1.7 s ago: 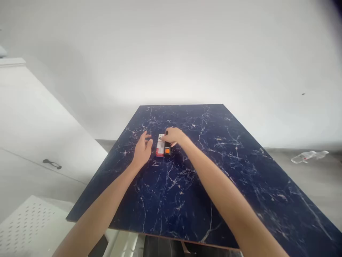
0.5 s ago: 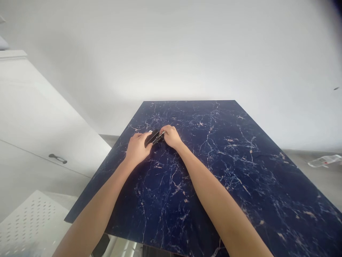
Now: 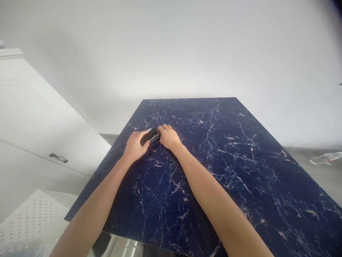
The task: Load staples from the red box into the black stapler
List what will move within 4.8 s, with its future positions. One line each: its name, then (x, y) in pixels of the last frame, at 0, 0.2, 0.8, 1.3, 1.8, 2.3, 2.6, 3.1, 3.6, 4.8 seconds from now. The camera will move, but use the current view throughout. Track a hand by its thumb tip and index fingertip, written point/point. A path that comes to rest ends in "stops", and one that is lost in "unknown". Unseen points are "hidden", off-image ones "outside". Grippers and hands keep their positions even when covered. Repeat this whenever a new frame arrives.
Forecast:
left hand: (147, 141)/(149, 131) (147, 141)/(149, 132) (148, 140)/(149, 132) (148, 139)/(148, 132) (149, 139)/(148, 131) (148, 139)/(148, 131) (148, 138)/(147, 131) (138, 133)/(141, 130) (135, 144)/(136, 138) (139, 132)/(143, 129)
right hand: (163, 134)/(159, 133) (164, 134)/(159, 132) (164, 133)/(159, 130) (168, 128)/(164, 127) (166, 131)/(161, 126) (161, 135)/(154, 127) (161, 136)/(153, 126) (159, 136)/(154, 126) (163, 134)/(157, 129) (168, 128)/(164, 130)

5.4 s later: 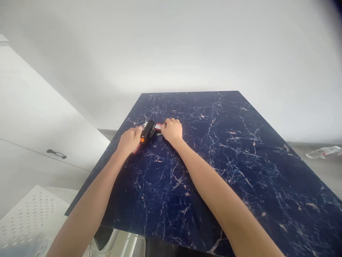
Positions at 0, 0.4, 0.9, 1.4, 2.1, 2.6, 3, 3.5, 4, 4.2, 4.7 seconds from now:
black stapler with orange button: (148, 132) (148, 133) (148, 133) (150, 128) (144, 131) (143, 133) (145, 132) (147, 133) (152, 132) (157, 133) (157, 135)
red and white staple box: (159, 127) (159, 129) (159, 130) (159, 131) (159, 133) (160, 136) (160, 136) (160, 136) (164, 137) (170, 138) (171, 140)
small white box with black picture: (144, 126) (144, 126) (144, 126) (144, 126) (144, 126) (144, 126) (144, 126) (141, 126) (147, 128) (149, 128) (155, 129)
silver strip of staples: (159, 134) (155, 143) stops
left hand: (140, 128)/(142, 129) (140, 129)/(142, 127) (145, 145)/(146, 136) (146, 140)/(144, 127) (140, 139)/(142, 130) (138, 148)/(141, 126) (141, 136)/(140, 123) (139, 128)/(143, 124) (153, 131)/(152, 124) (157, 134)/(156, 126) (207, 165)/(208, 153)
right hand: (165, 124)/(165, 125) (165, 127)/(160, 124) (160, 129)/(157, 126) (157, 131)/(157, 117) (157, 132)/(154, 127) (162, 134)/(154, 128) (162, 124)/(159, 122) (215, 144)/(211, 144) (214, 149)/(208, 148) (212, 150)/(206, 148) (209, 159)/(204, 151)

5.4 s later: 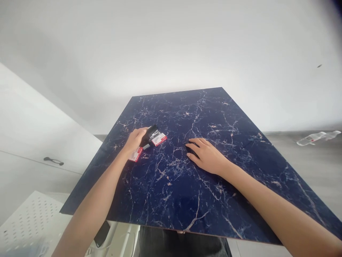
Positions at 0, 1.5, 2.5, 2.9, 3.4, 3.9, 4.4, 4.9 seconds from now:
silver strip of staples: hidden (176, 165) hidden hidden hidden (214, 133) (203, 137) (195, 145)
right hand: (189, 154)/(185, 146) (178, 166)/(179, 168) (192, 147)/(193, 147) (186, 152)/(188, 155) (185, 153)/(185, 153) (213, 137)/(207, 130) (202, 139)/(204, 136) (194, 147)/(193, 145)

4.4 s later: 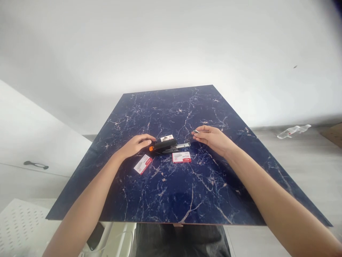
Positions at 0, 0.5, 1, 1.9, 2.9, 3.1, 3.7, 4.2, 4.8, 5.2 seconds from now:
black stapler with orange button: (164, 147) (163, 147) (164, 147) (164, 147) (164, 147) (164, 146) (173, 146) stops
red and white staple box: (181, 157) (181, 157) (181, 157) (181, 157) (175, 161) (173, 160) (178, 163) (184, 168) (156, 167) (163, 167)
red and white staple box: (143, 164) (143, 164) (143, 164) (143, 164) (143, 164) (143, 164) (140, 169) (142, 165) (152, 168) (159, 171)
silver strip of staples: (196, 132) (188, 141) (179, 146) (179, 146) hidden hidden hidden hidden hidden hidden
left hand: (151, 140)/(156, 140) (152, 141)/(156, 140) (152, 141)/(156, 140) (152, 142)/(156, 140) (156, 155)/(155, 150) (157, 154)/(153, 151) (164, 164)/(170, 154) (142, 168)/(152, 156) (150, 157)/(155, 143) (162, 177)/(164, 163)
right hand: (194, 134)/(197, 131) (187, 142)/(186, 140) (185, 146)/(181, 146) (184, 146)/(182, 147) (176, 156)/(179, 156) (171, 162)/(174, 160) (176, 158)/(180, 152) (185, 176)/(186, 166) (165, 168)/(164, 163) (179, 145)/(181, 143)

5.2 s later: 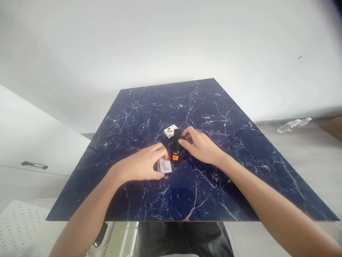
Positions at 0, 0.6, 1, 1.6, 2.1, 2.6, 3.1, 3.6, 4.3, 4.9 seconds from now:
black stapler with orange button: (176, 146) (176, 146) (176, 145) (175, 147) (175, 148) (175, 148) (175, 148) (175, 148) (216, 125) (251, 116)
red and white staple box: (165, 165) (167, 151) (168, 156) (167, 155) (166, 156) (166, 156) (166, 156) (166, 155) (209, 131) (241, 124)
red and white staple box: (162, 169) hidden hidden hidden hidden hidden hidden hidden (211, 138) (241, 129)
small white box with black picture: (170, 131) (170, 131) (170, 131) (170, 131) (170, 131) (163, 132) (164, 139) (165, 139) (210, 120) (237, 113)
left hand: (164, 176)/(166, 161) (169, 162)/(169, 152) (168, 166)/(171, 155) (168, 166)/(169, 154) (165, 148)/(166, 143) (163, 142)/(169, 136) (164, 145)/(170, 138) (164, 173)/(168, 136) (209, 145)/(206, 114) (237, 137)/(229, 108)
right hand: (181, 142)/(184, 139) (177, 146)/(178, 132) (179, 148)/(178, 136) (179, 152)/(177, 139) (179, 152)/(176, 139) (179, 151)/(176, 140) (178, 152)/(176, 139) (179, 152)/(176, 139) (218, 129)/(218, 122) (256, 116)/(262, 110)

